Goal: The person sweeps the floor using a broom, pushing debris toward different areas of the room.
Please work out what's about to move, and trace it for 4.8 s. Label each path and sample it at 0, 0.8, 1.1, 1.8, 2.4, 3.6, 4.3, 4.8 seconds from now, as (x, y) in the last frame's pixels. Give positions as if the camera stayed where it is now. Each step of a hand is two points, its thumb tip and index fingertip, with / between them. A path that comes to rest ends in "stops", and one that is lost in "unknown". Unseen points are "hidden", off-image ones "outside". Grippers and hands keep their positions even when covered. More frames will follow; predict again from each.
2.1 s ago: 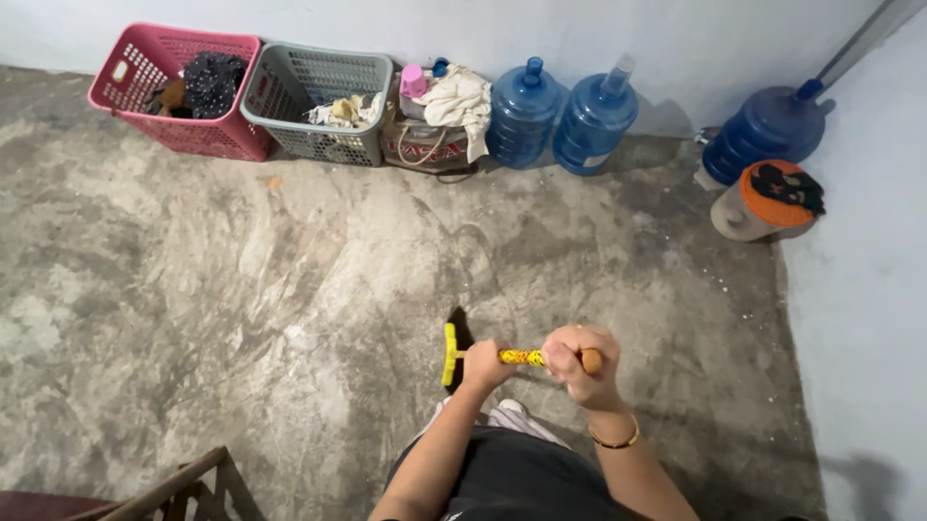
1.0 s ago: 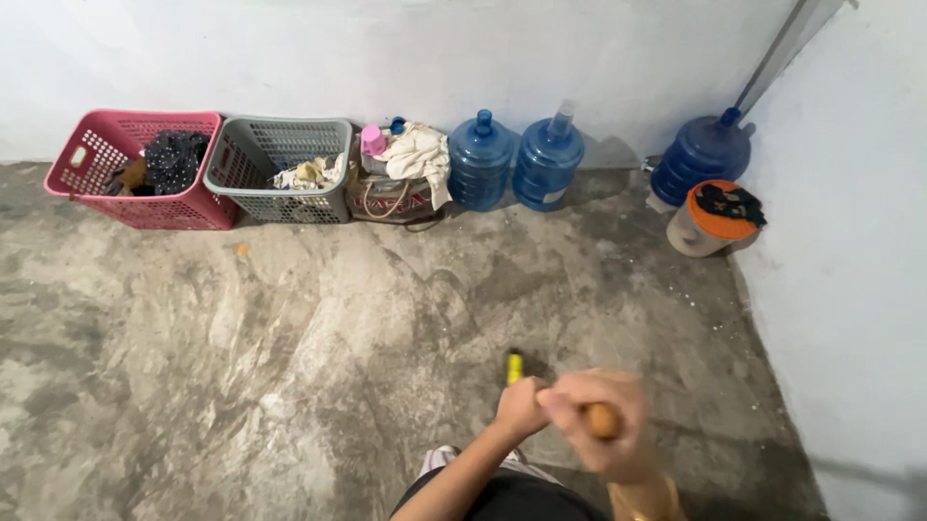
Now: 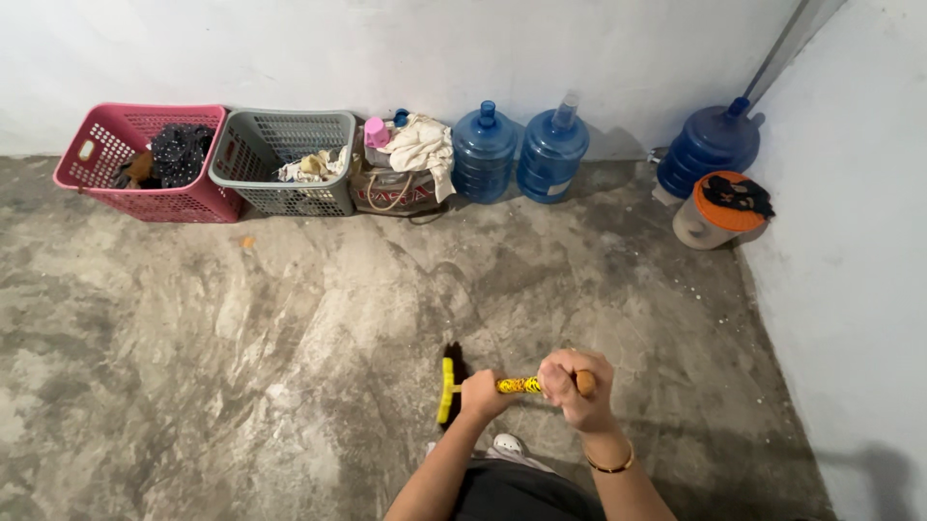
yellow broom with patterned handle: (507, 385) (513, 378) (528, 364) (505, 382) (475, 376) (510, 386) (472, 383) (483, 363)
left hand: (515, 395)/(509, 386) (515, 384)/(515, 373) (560, 396)/(557, 391) (521, 393)/(510, 385) (480, 381)/(473, 379) (529, 391)/(520, 386) (483, 389)/(482, 382) (488, 372)/(485, 366)
right hand: (550, 363)/(554, 378) (625, 354)/(621, 374) (521, 398)/(529, 399) (534, 368)/(540, 374) (541, 346)/(543, 372) (515, 380)/(530, 385) (509, 354)/(514, 372) (578, 330)/(579, 359)

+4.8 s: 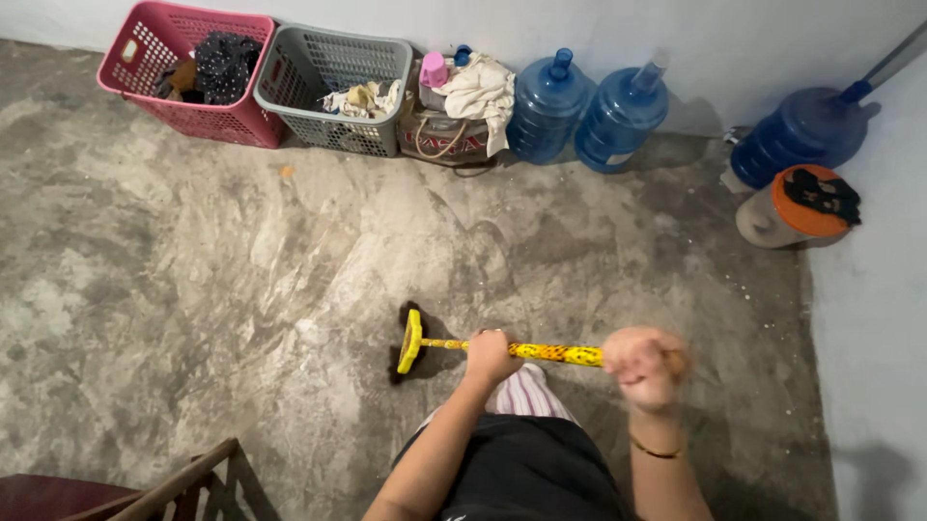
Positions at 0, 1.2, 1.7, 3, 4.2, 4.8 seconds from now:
yellow broom with patterned handle: (521, 350) (565, 294) (535, 293) (568, 281) (536, 301) (638, 311)
left hand: (518, 355)/(516, 348) (565, 312)/(561, 307) (533, 311)/(527, 305) (585, 318)/(575, 315) (525, 313)/(523, 305) (586, 299)/(593, 305)
right hand: (647, 342)/(642, 371) (642, 272)/(644, 290) (623, 263)/(626, 287) (592, 275)/(601, 280) (652, 273)/(645, 298) (623, 289)/(636, 296)

